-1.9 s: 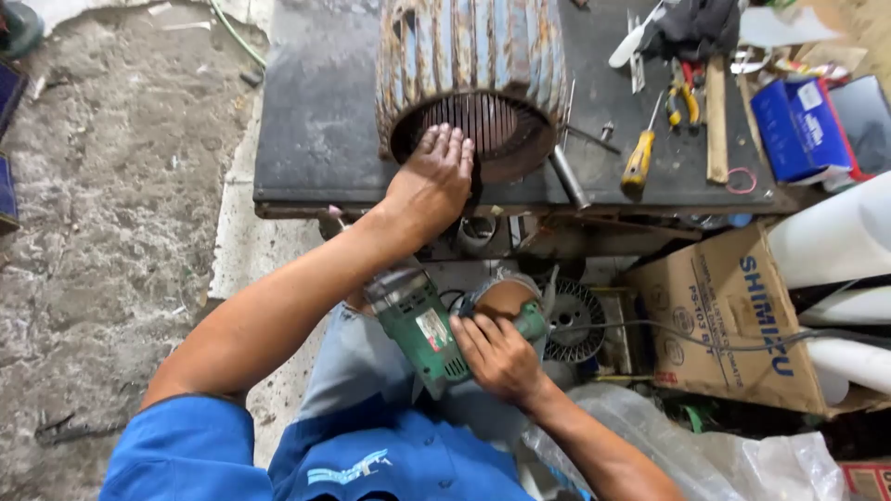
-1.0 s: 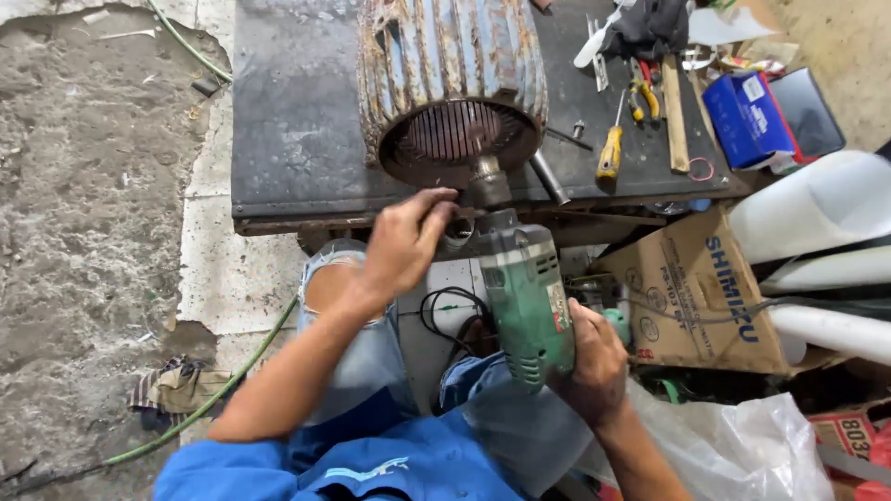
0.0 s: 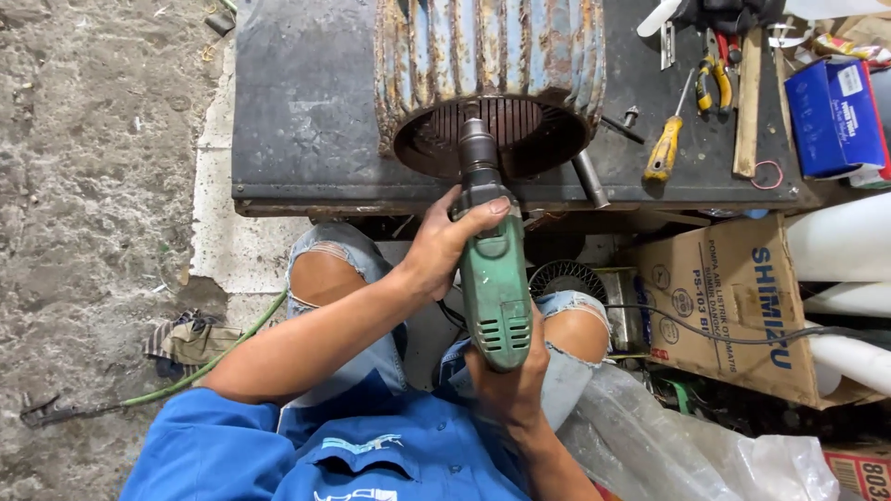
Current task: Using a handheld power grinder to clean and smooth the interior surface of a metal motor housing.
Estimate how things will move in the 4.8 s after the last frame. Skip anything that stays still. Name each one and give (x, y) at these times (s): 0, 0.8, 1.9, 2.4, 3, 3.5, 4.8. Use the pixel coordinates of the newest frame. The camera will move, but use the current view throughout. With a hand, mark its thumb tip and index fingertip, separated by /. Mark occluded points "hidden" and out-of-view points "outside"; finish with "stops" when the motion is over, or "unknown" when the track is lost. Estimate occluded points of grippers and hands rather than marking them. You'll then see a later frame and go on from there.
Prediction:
green electric drill with grinding bit: (493, 271) (499, 266) (500, 251) (505, 240) (504, 235) (502, 230) (508, 239)
left hand: (501, 207)/(498, 198) (499, 198)/(492, 189) (508, 170)/(496, 173) (515, 160)/(500, 164) (506, 155)/(497, 158) (502, 155)/(491, 157) (506, 155)/(500, 160)
right hand: (477, 342)/(518, 291) (489, 344)/(522, 290) (489, 330)/(523, 269) (495, 321)/(529, 258) (493, 315)/(529, 248) (491, 310)/(528, 243) (494, 319)/(533, 248)

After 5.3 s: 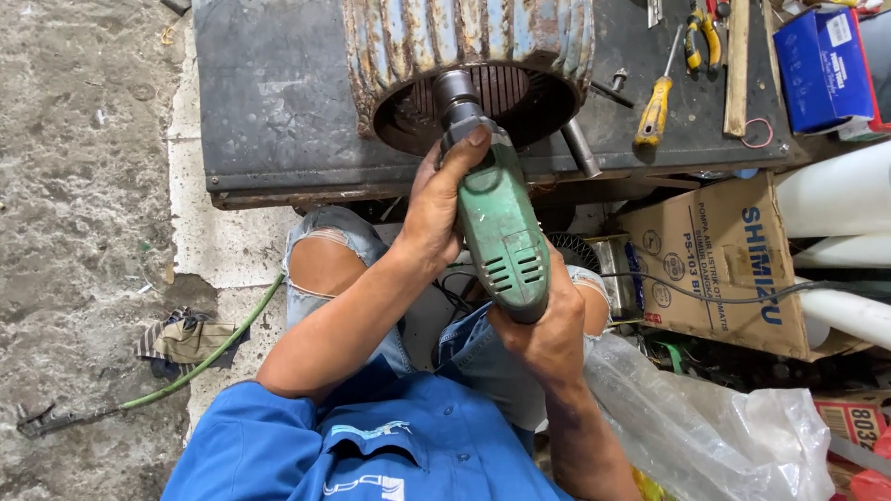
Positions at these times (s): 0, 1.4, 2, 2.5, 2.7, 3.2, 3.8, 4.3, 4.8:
green electric drill with grinding bit: (497, 217) (501, 208) (496, 204) (493, 208) (495, 214) (498, 248) (487, 257) (498, 251) (502, 242)
left hand: (489, 131)/(482, 135) (493, 121)/(483, 131) (484, 116)/(479, 125) (480, 123)/(475, 127) (481, 134)/(482, 139) (486, 174)/(485, 167) (471, 182)/(468, 174) (478, 172)/(480, 171) (487, 168)/(486, 162)
right hand: (488, 301)/(523, 227) (491, 296)/(522, 227) (492, 291)/(521, 221) (485, 292)/(516, 217) (482, 301)/(517, 223) (493, 329)/(515, 276) (482, 341)/(530, 260) (495, 341)/(529, 254) (500, 331)/(529, 256)

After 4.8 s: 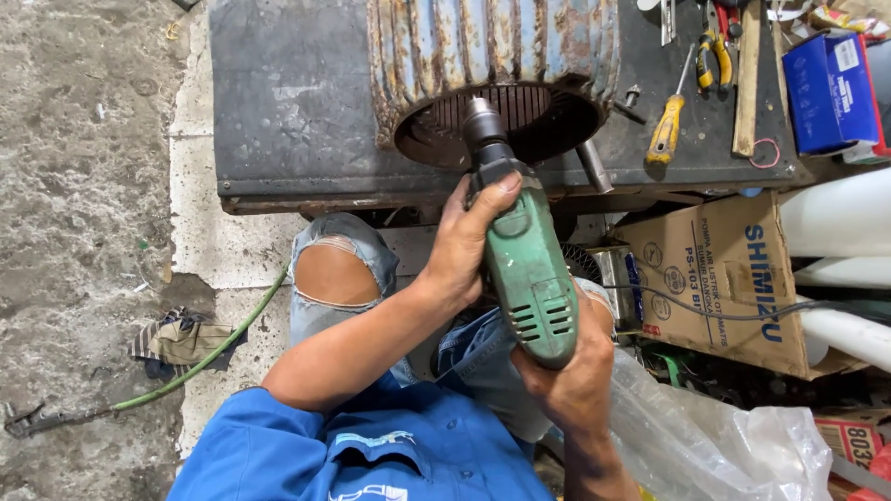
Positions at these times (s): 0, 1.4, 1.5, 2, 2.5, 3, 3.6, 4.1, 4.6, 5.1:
green electric drill with grinding bit: (523, 259) (525, 239) (526, 238) (514, 237) (518, 231) (516, 224) (522, 224) (525, 244) (526, 261) (540, 279)
left hand: (513, 186)/(509, 177) (512, 167)/(511, 159) (513, 167)/(511, 159) (498, 168)/(497, 157) (502, 162)/(497, 151) (510, 144)/(494, 147) (511, 147)/(492, 144) (522, 166)/(504, 165) (524, 186)/(494, 172) (533, 200)/(529, 198)
right hand: (519, 349)/(550, 273) (521, 333)/(562, 254) (520, 331)/(556, 252) (508, 324)/(544, 247) (513, 317)/(539, 246) (508, 306)/(543, 232) (521, 306)/(551, 233) (511, 327)/(543, 256) (517, 338)/(551, 269) (525, 361)/(570, 297)

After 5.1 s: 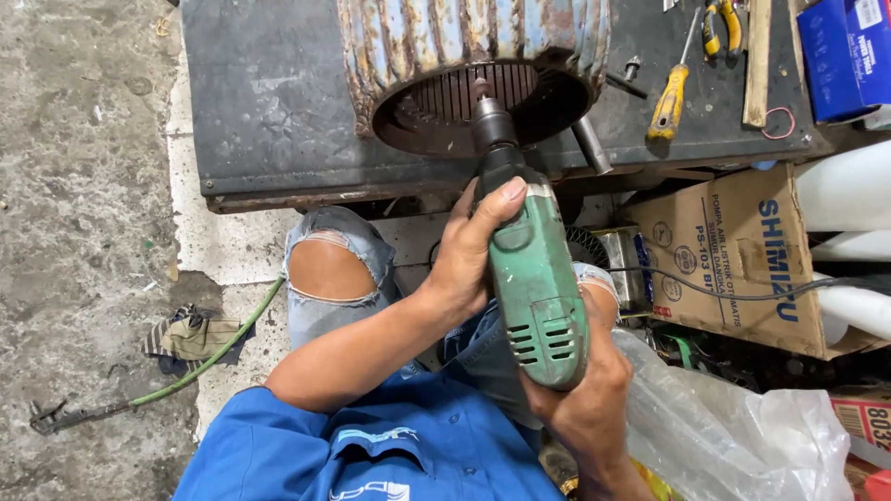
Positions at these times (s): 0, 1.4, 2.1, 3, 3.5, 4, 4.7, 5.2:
green electric drill with grinding bit: (530, 271) (501, 284) (487, 272) (518, 241) (509, 239) (497, 223) (504, 208) (504, 208)
left hand: (519, 190)/(518, 187) (495, 215)/(486, 200) (475, 197)/(467, 187) (507, 166)/(507, 155) (496, 166)/(494, 153) (491, 134)/(481, 139) (495, 116)/(484, 124) (493, 114)/(484, 120)
right hand: (517, 356)/(564, 289) (483, 360)/(532, 294) (479, 348)/(521, 281) (507, 332)/(544, 258) (494, 323)/(528, 254) (487, 315)/(526, 233) (491, 300)/(528, 220) (491, 297)/(524, 217)

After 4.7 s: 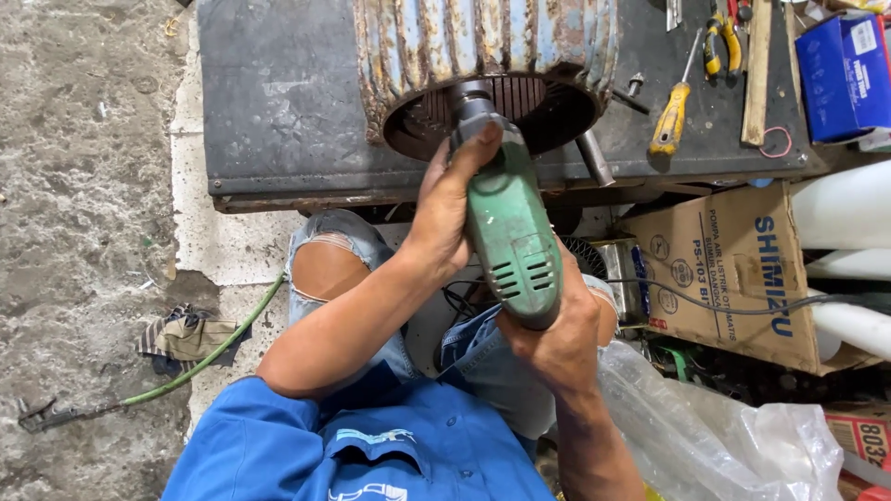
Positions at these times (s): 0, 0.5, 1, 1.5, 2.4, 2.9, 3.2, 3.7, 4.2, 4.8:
green electric drill with grinding bit: (508, 217) (508, 217) (507, 222) (505, 226) (511, 220) (505, 222) (518, 238) (508, 231) (505, 230) (521, 236)
left hand: (502, 127)/(490, 134) (501, 125)/(490, 130) (500, 135)/(488, 138) (495, 147)/(477, 144) (502, 128)/(498, 134) (488, 133)/(483, 142) (502, 164)/(501, 152) (492, 151)/(492, 147) (491, 144)/(483, 149) (503, 158)/(501, 152)
right hand: (493, 307)/(531, 229) (493, 304)/(527, 226) (501, 307)/(539, 227) (501, 314)/(534, 235) (507, 312)/(544, 231) (497, 314)/(536, 233) (511, 324)/(553, 248) (503, 313)/(543, 238) (492, 316)/(530, 240) (519, 325)/(554, 240)

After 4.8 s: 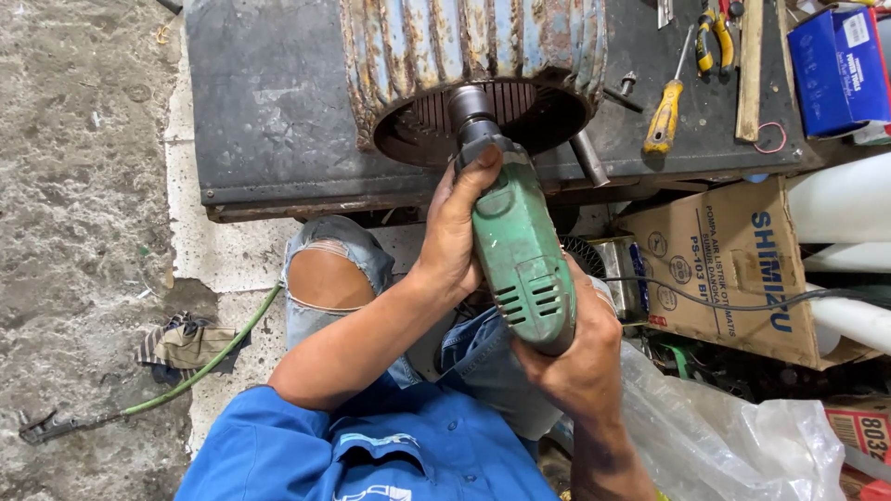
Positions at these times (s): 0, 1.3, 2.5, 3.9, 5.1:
green electric drill with grinding bit: (515, 239) (506, 236) (518, 254) (500, 263) (494, 290)
left hand: (495, 162)/(493, 155) (493, 148)/(485, 152) (503, 171)/(508, 170) (484, 183)/(490, 177) (479, 204)/(497, 209)
right hand: (515, 330)/(548, 243) (499, 321)/(534, 244) (507, 342)/(566, 262) (491, 350)/(546, 271) (485, 389)/(547, 307)

